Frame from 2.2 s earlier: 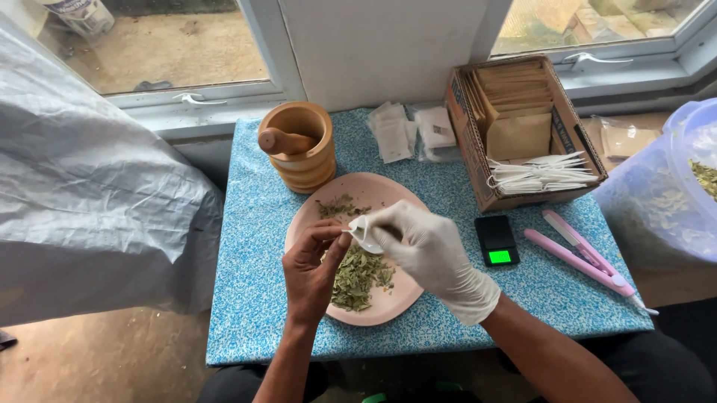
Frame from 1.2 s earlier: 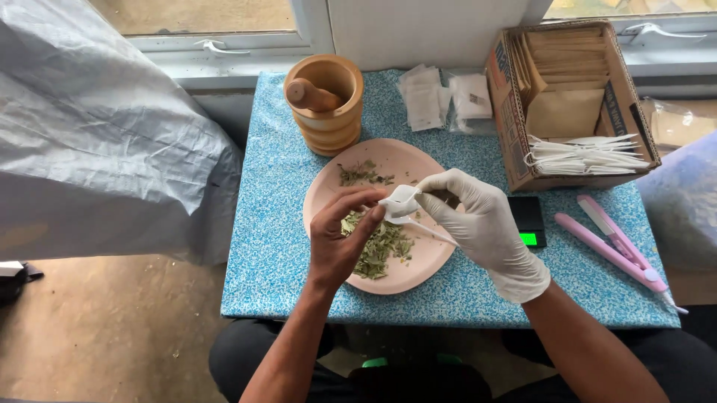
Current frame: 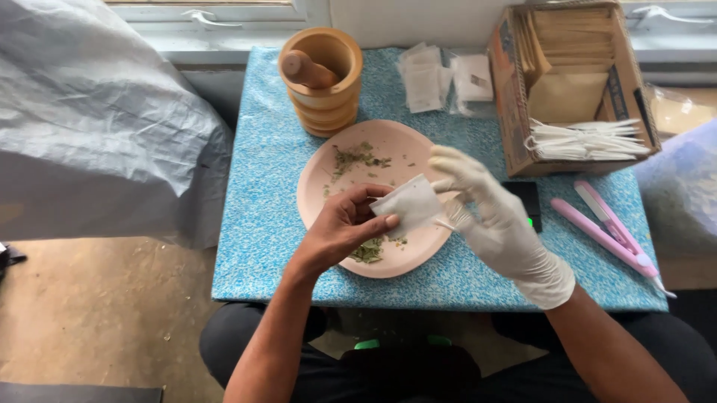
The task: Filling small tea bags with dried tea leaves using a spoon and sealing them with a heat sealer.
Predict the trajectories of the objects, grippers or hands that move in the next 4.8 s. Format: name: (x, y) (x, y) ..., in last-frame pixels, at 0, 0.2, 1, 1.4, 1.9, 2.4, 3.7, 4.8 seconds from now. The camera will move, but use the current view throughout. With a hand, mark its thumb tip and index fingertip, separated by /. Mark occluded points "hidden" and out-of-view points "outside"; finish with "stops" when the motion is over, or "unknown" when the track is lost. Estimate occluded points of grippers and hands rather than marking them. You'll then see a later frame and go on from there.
white tea bag: (408, 206) (406, 246) (536, 189) (530, 199) (530, 199) (530, 199) (530, 199) (426, 213)
left hand: (396, 222)/(398, 194) (405, 249)/(416, 208) (370, 216)/(370, 164) (360, 212)/(360, 168) (344, 205)/(344, 162) (322, 199)/(321, 157) (315, 199)/(317, 157) (420, 259)/(401, 179)
right hand: (439, 203)/(431, 159) (407, 270)/(397, 223) (542, 197)/(551, 186) (552, 200)/(561, 187) (589, 227)/(604, 187) (594, 220)/(603, 205) (574, 214)/(578, 215) (458, 222)/(435, 138)

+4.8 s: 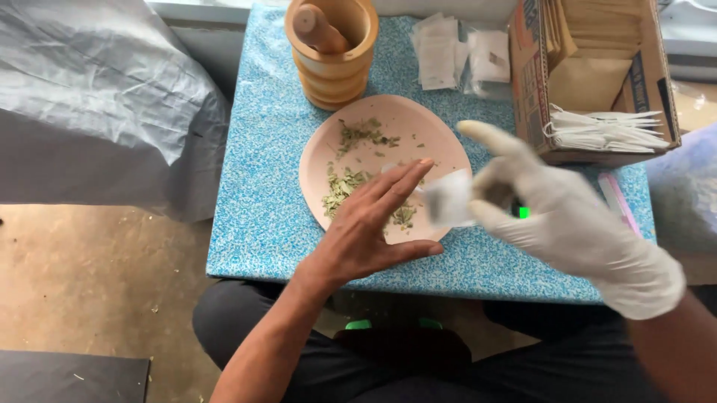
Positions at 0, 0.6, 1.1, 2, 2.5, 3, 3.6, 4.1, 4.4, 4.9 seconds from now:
white tea bag: (448, 199) (403, 194) (353, 172) (340, 175) (341, 182) (343, 184) (365, 191) (371, 189) (360, 176) (393, 189)
white plastic spoon: (421, 189) (421, 189) (421, 189) (433, 191) (444, 173) (421, 182) (448, 173) (407, 176) (423, 139) (424, 201)
left hand: (438, 248)/(427, 161) (413, 214)/(408, 166) (366, 194)/(350, 153) (360, 195)/(340, 154) (360, 202)/(346, 157) (361, 206)/(348, 161) (378, 214)/(368, 170) (383, 213)/(373, 166) (370, 198)/(355, 155) (403, 209)/(397, 163)
right hand: (483, 211)/(466, 120) (420, 200)/(413, 120) (441, 190)/(448, 173) (465, 180)/(455, 186) (467, 168)/(465, 175) (442, 176)/(434, 181) (473, 168)/(455, 161) (461, 149)/(447, 164) (476, 121)/(471, 126) (440, 204)/(443, 180)

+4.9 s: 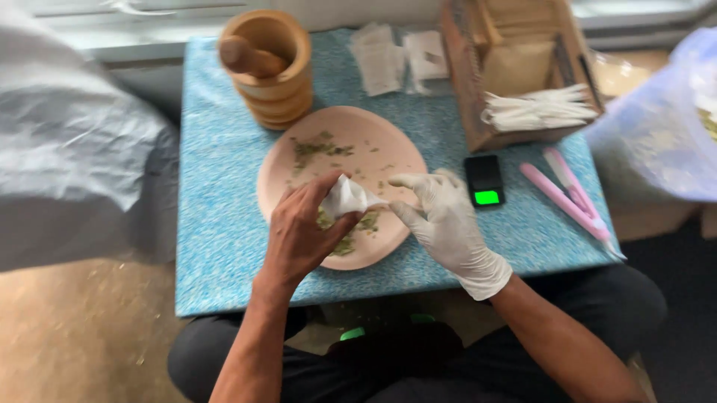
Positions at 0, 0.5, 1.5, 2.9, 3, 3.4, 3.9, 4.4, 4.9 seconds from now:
white tea bag: (347, 198) (453, 186) (497, 170) (510, 168) (510, 165) (520, 170) stops
small black digital scale: (484, 181) (484, 181) (484, 181) (484, 181) (484, 181) (484, 181) (491, 187) (485, 199) (485, 199)
left hand: (359, 216)/(344, 173) (398, 241)/(351, 157) (302, 188)/(234, 129) (286, 188)/(252, 140) (285, 188)/(258, 145) (272, 187)/(255, 152) (268, 189)/(250, 155) (265, 191)/(247, 157) (273, 189)/(257, 155)
right hand: (393, 205)/(392, 182) (469, 184)/(461, 152) (561, 194)/(595, 150) (535, 184)/(520, 176) (533, 183)/(521, 174) (516, 214)/(521, 198) (469, 238)/(473, 204) (522, 226)/(526, 192) (535, 191)/(542, 225)

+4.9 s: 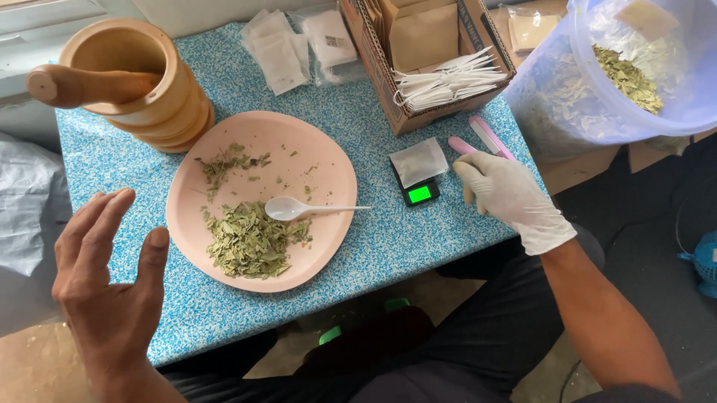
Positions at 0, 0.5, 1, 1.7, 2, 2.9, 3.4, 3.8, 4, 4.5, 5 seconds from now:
white tea bag: (419, 162) (417, 162) (385, 200) (153, 212) (110, 224) (141, 229) (161, 256) (172, 264) (172, 267) (200, 256) (174, 237)
white plastic spoon: (308, 208) (308, 208) (308, 208) (308, 208) (299, 209) (292, 211) (297, 189) (282, 193) (272, 204) (234, 221) (289, 190)
left hand: (161, 227)/(127, 195) (187, 227)/(160, 191) (295, 248)/(290, 204) (186, 227)/(181, 199) (148, 235)/(138, 209) (172, 240)/(166, 206) (214, 258)/(204, 210) (221, 260)/(229, 228) (222, 259)/(237, 234) (261, 264)/(247, 222) (241, 236)/(225, 207)
right hand: (456, 165)/(468, 199) (444, 159)/(452, 182) (416, 192)/(414, 194) (330, 208)/(336, 177) (323, 218)/(326, 200) (328, 197)/(314, 196) (318, 178)/(310, 171) (313, 175)/(298, 169) (301, 185)/(289, 181) (285, 168)/(293, 199) (316, 187)/(313, 174)

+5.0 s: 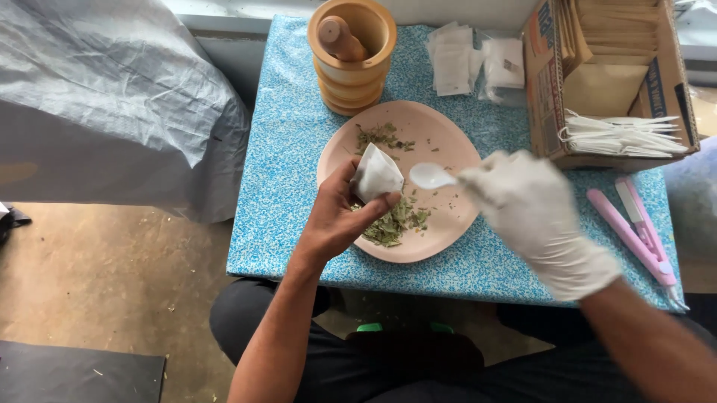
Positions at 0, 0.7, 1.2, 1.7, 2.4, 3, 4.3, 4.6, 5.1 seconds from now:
white tea bag: (378, 176) (446, 194) (445, 199) (564, 182) (563, 192) (564, 194) stops
white plastic spoon: (443, 178) (488, 208) stops
left hand: (398, 199)/(387, 172) (436, 218)/(443, 192) (427, 212)/(441, 185) (418, 203)/(415, 157) (409, 198)/(408, 160) stops
right hand: (465, 184)/(464, 172) (467, 191)/(462, 185) (468, 198)/(466, 186) (584, 186)/(583, 185) (588, 196)/(588, 187) (583, 196)/(585, 187) stops

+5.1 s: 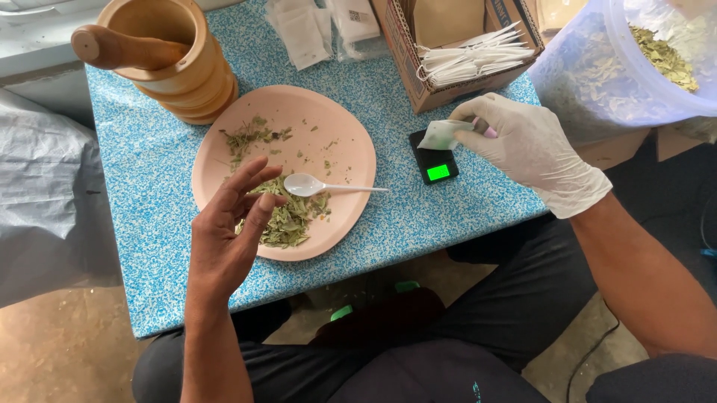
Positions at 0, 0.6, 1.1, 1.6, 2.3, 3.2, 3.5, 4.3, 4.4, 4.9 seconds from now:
white tea bag: (443, 134) (441, 134) (344, 208) (321, 193) (278, 177) (320, 189) (326, 191) (330, 199) (330, 204) (324, 208)
pink heat sealer: (490, 131) (490, 131) (490, 131) (490, 131) (512, 135) (374, 176) (360, 174) (362, 181) (360, 186) (359, 189)
left hand: (273, 200)/(264, 160) (275, 200)/(267, 160) (295, 209)/(358, 192) (311, 215)/(310, 194) (277, 199)/(266, 180) (324, 214)/(292, 198) (327, 210)/(298, 183) (280, 187)/(298, 186) (279, 183)/(298, 187) (307, 185)/(308, 171)
right hand: (453, 134)/(455, 124) (458, 128)/(458, 123) (369, 193)/(356, 192) (395, 163)/(370, 155) (500, 157)/(536, 113) (395, 195)/(378, 157) (386, 192)/(367, 166) (383, 197)/(360, 177) (382, 202)/(362, 183) (382, 203)/(355, 191)

